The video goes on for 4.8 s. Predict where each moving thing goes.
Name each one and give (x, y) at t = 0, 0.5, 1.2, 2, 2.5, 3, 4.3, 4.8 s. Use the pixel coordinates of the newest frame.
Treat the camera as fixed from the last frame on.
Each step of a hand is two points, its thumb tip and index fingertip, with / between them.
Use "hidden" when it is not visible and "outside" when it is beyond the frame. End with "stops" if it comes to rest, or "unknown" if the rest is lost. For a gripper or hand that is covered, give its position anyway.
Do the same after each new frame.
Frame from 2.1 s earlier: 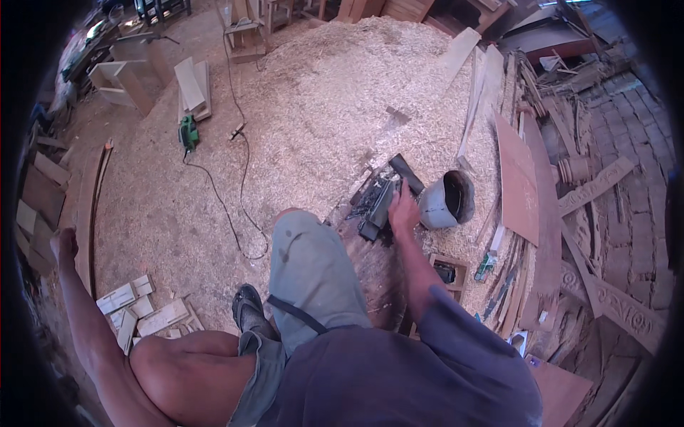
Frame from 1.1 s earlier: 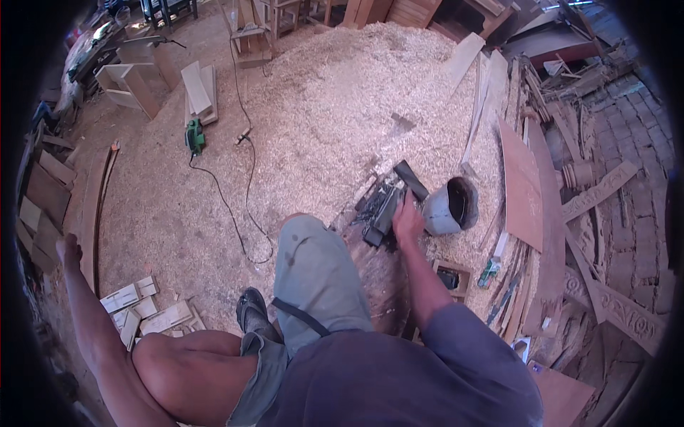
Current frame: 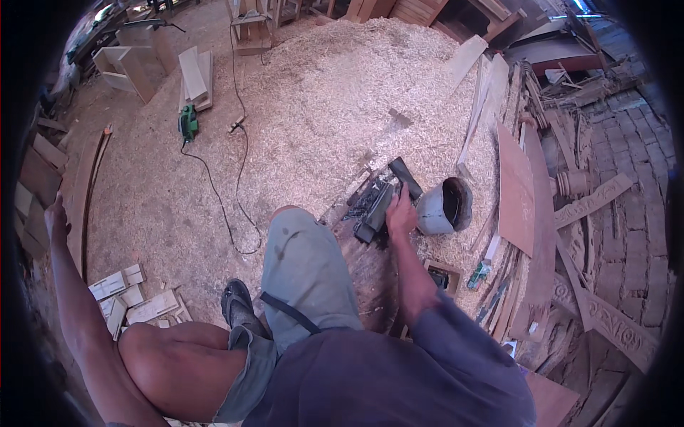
small dark metal planer blade in holder: (395, 193) (393, 213) (395, 206) (397, 200) (344, 230) (352, 237) (367, 232) (362, 239)
left hand: (60, 189)/(62, 208) (74, 185)/(76, 197) (87, 55)/(84, 86) (251, 293)/(257, 309) (310, 244)/(313, 214) (327, 244)/(324, 237) (346, 239)/(348, 227) (344, 238)/(347, 227)
right hand: (396, 196)/(406, 185) (394, 216)/(404, 201) (396, 204)/(407, 187) (395, 211)/(409, 187) (359, 218)/(342, 212) (373, 229)/(353, 234) (382, 241)/(371, 227) (384, 236)/(368, 239)

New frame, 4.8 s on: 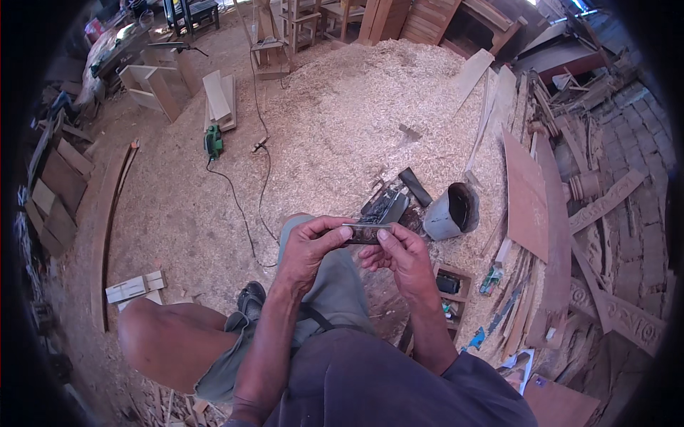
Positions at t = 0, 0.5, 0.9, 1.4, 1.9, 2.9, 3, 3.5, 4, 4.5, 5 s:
small dark metal planer blade in holder: (366, 234) (353, 232) (353, 230) (351, 230) (347, 234) (352, 233) (352, 231) (353, 231) (356, 232) (358, 231) (344, 242)
left hand: (348, 232)/(351, 223) (321, 212)/(326, 213) (332, 217)/(330, 212) (333, 222)/(330, 210) (333, 230)/(331, 209) (349, 226)/(338, 208) (348, 227)/(338, 209) (343, 230)/(336, 211) (341, 231)/(336, 209) (342, 230)/(336, 212) (332, 230)/(328, 219)
right hand: (386, 231)/(372, 235) (379, 231)/(366, 235) (375, 229)/(366, 232) (372, 227)/(364, 230) (365, 230)/(354, 229) (370, 225)/(354, 222) (370, 224)/(356, 220) (369, 224)/(354, 219) (371, 225)/(358, 223) (375, 225)/(360, 228) (366, 234)/(362, 242)

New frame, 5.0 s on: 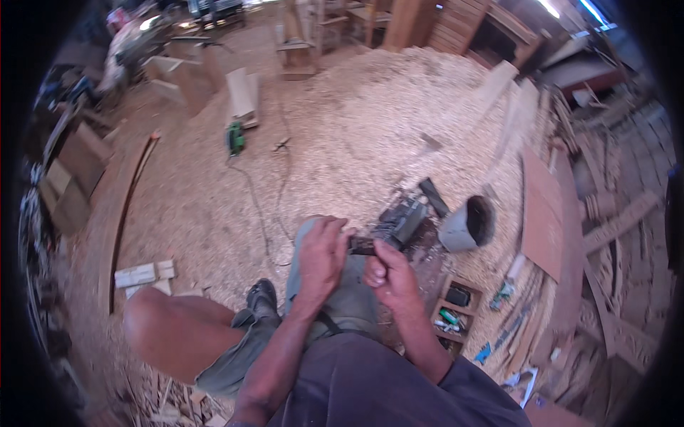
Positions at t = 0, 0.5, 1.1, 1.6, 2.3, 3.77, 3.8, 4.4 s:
small dark metal planer blade in holder: (362, 247) (366, 249) (432, 231) hidden hidden hidden hidden hidden
left hand: (352, 234)/(349, 222) (345, 238)/(339, 226) (140, 203)/(142, 189) (160, 183)/(155, 179) (172, 196)/(166, 190) (197, 231)/(191, 225) stops
right hand: (385, 240)/(380, 247) (386, 242)/(374, 246) (442, 215)/(436, 218) (408, 220)/(431, 222) (430, 196)/(448, 189) (447, 219)/(446, 213) (442, 218)/(442, 213) (437, 211)/(442, 207)

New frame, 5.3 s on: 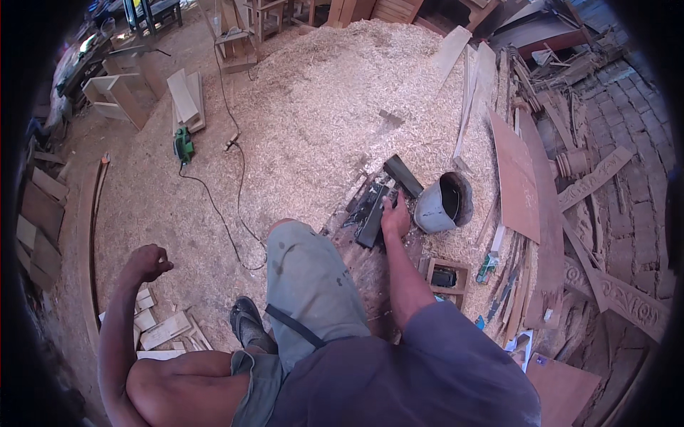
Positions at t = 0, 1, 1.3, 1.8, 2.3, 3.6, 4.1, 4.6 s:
small dark metal planer blade in holder: (392, 200) (391, 194) (387, 200) (385, 199) (381, 213) (388, 198) (373, 206) (384, 197)
left hand: (172, 269)/(164, 265) (191, 262)/(181, 259) (193, 259)/(186, 258) (185, 267)/(178, 267) (190, 249)/(184, 253) (188, 246)/(182, 244) (177, 256)/(157, 268) (173, 276)/(163, 275)
right hand: (386, 201)/(401, 192) (387, 193)/(399, 183) (385, 202)/(396, 192) (381, 198)/(395, 189) (380, 208)/(392, 198) (385, 199)/(396, 190) (369, 210)/(382, 202) (381, 201)/(395, 195)

